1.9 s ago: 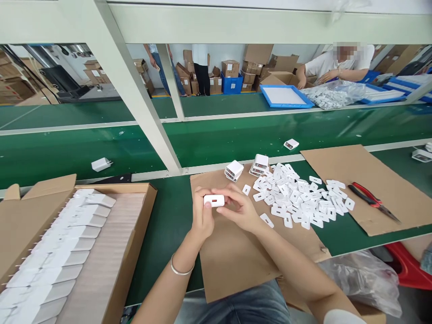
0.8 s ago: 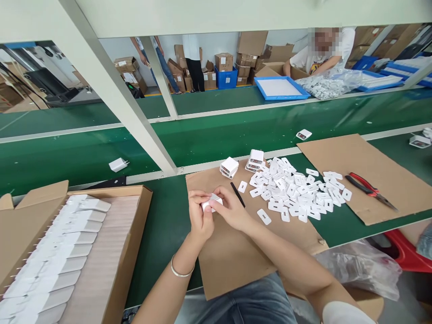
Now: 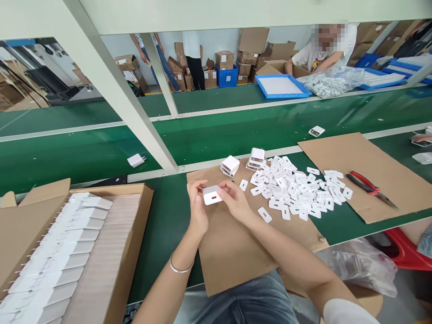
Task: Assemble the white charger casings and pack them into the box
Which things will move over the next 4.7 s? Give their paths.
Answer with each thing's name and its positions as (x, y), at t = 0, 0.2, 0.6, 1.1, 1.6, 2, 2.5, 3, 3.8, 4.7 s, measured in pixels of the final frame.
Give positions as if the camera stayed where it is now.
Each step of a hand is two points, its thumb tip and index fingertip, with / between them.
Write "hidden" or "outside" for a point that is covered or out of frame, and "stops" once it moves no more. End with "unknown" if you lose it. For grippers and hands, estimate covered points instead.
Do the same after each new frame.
left hand: (197, 195)/(208, 184) (211, 193)/(215, 183) (212, 193)/(219, 187) (213, 194)/(221, 185) (214, 195)/(221, 186) (214, 200)/(222, 190) (212, 198)/(221, 191) (211, 190)/(220, 186) (209, 198)/(221, 192) (217, 202)/(223, 191)
right hand: (217, 189)/(219, 193) (220, 185)/(222, 190) (218, 190)/(229, 197) (219, 189)/(231, 196) (218, 191)/(226, 197) (217, 200)/(226, 197) (217, 199)/(226, 198) (215, 191)/(225, 197) (217, 198)/(229, 200) (223, 194)/(224, 198)

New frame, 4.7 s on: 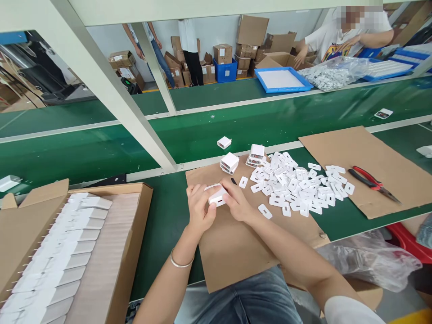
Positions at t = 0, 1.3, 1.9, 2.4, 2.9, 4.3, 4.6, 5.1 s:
white charger casing: (217, 195) (214, 194) (215, 195) (216, 194) (218, 189) (194, 196) (106, 203) (102, 201)
left hand: (215, 201)/(221, 189) (205, 190)/(218, 188) (206, 196)/(219, 190) (211, 198)/(220, 186) (200, 183)/(214, 181) (201, 198)/(190, 179) (124, 205)/(105, 192) (111, 202)/(91, 198)
right hand: (222, 192)/(223, 196) (216, 191)/(227, 198) (214, 200)/(226, 198) (217, 198)/(228, 195) (219, 196)/(225, 191) (217, 203)/(211, 185) (216, 198)/(212, 185) (214, 197)/(211, 188)

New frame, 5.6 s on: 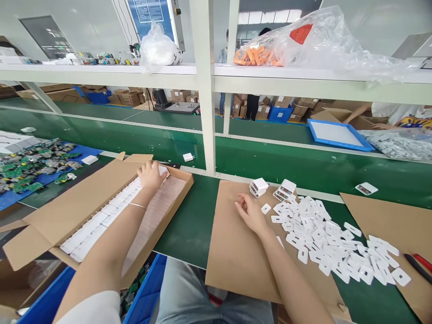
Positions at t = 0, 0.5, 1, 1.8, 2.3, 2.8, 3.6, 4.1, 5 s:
white charger casing: (163, 171) (162, 172) (166, 171) (173, 169) stops
white charger casing: (259, 184) (259, 184) (259, 184) (247, 179) (234, 190) (235, 193) (232, 191) (233, 197) (232, 198)
white charger casing: (258, 189) (258, 189) (258, 189) (244, 184) (232, 197) (232, 199) (234, 193) (235, 189) (235, 189)
white slotted cover plate: (265, 208) (265, 208) (265, 208) (262, 206) (261, 205) (263, 202) (250, 196) (247, 191) (232, 198)
thin black stick tool: (259, 206) (259, 206) (259, 206) (259, 206) (259, 206) (259, 206) (252, 190) (255, 191) (260, 193)
left hand: (166, 172)/(158, 164) (166, 182)/(170, 174) (185, 173)/(184, 168) (248, 186)/(249, 173) (237, 201)/(235, 185) (233, 198)/(237, 193) (232, 193)/(235, 186) (234, 196)/(234, 196) (231, 195)/(235, 196)
right hand: (238, 204)/(236, 198) (238, 204)/(237, 200) (238, 202)/(237, 205) (263, 200)/(267, 196) (264, 210)/(265, 202) (266, 204)/(267, 208) (252, 195)/(251, 200) (251, 191)/(247, 188) (241, 198)/(234, 196)

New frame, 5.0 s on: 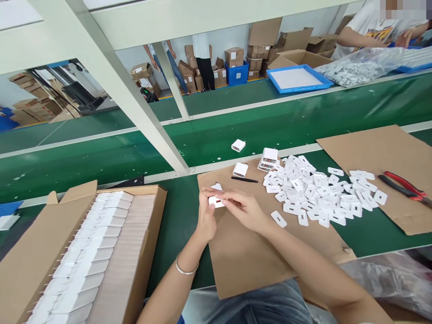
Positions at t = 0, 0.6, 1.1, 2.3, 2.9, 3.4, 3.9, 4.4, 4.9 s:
white charger casing: (216, 201) (215, 200) (219, 203) (226, 200) (224, 198) (227, 204) (226, 203) (225, 201) (222, 198)
white slotted cover plate: (216, 202) (215, 201) (219, 204) (226, 202) (224, 199) (227, 208) (226, 209) (225, 203) (222, 198)
left hand: (212, 202)/(218, 197) (209, 203)/(213, 197) (214, 206)/(219, 198) (224, 201)/(232, 194) (223, 198)/(232, 192) (226, 211)/(233, 198) (223, 209)/(232, 197) (222, 201)/(231, 195) (219, 194)/(229, 194)
right hand: (225, 201)/(216, 200) (223, 211)/(218, 193) (225, 195)/(226, 207) (232, 192)/(235, 203) (228, 193)/(239, 202) (226, 208)/(236, 204) (227, 202)/(235, 203) (226, 198)/(239, 204) (225, 194)/(232, 206)

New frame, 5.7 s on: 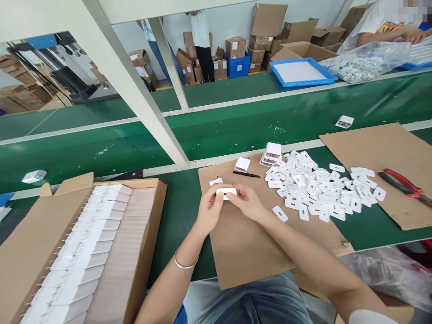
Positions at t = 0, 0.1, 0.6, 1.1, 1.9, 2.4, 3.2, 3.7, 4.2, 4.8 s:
white charger casing: (226, 193) (226, 193) (229, 201) (228, 190) (230, 194) (229, 194) (114, 294) outside outside outside
white slotted cover plate: (226, 193) (226, 194) (231, 209) (228, 191) (231, 204) (229, 201) hidden hidden hidden hidden
left hand: (224, 191)/(232, 188) (224, 191)/(232, 188) (227, 209)/(237, 197) (223, 190)/(233, 187) (226, 206)/(236, 191) (218, 194)/(230, 185) (128, 287)/(121, 274) outside outside outside
right hand: (225, 193)/(230, 199) (226, 192)/(233, 198) (231, 204)/(241, 202) (230, 185)/(234, 199) (230, 204)/(238, 196) (230, 197)/(240, 198) (226, 202)/(225, 191) (233, 196)/(232, 189) (245, 182)/(244, 178) (247, 180)/(246, 177)

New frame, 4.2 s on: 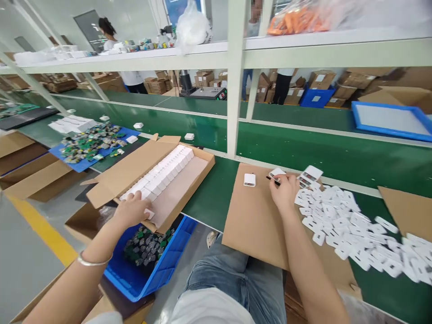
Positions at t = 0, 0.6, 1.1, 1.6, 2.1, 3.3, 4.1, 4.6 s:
white charger casing: (250, 180) (250, 180) (250, 180) (247, 179) (245, 180) (250, 187) (251, 189) (254, 188)
left hand: (148, 214)/(151, 210) (149, 209)/(146, 206) (163, 203)/(159, 193) (255, 181)/(259, 168) (251, 176)/(255, 171) (252, 170)/(258, 178) (253, 170)/(256, 178) (257, 174)/(260, 179)
right hand: (273, 180)/(274, 179) (275, 180)/(276, 180) (275, 182)/(278, 179) (282, 189)/(289, 183) (296, 194)/(292, 188) (263, 179)/(260, 172) (263, 175)/(263, 167) (259, 178)/(258, 167)

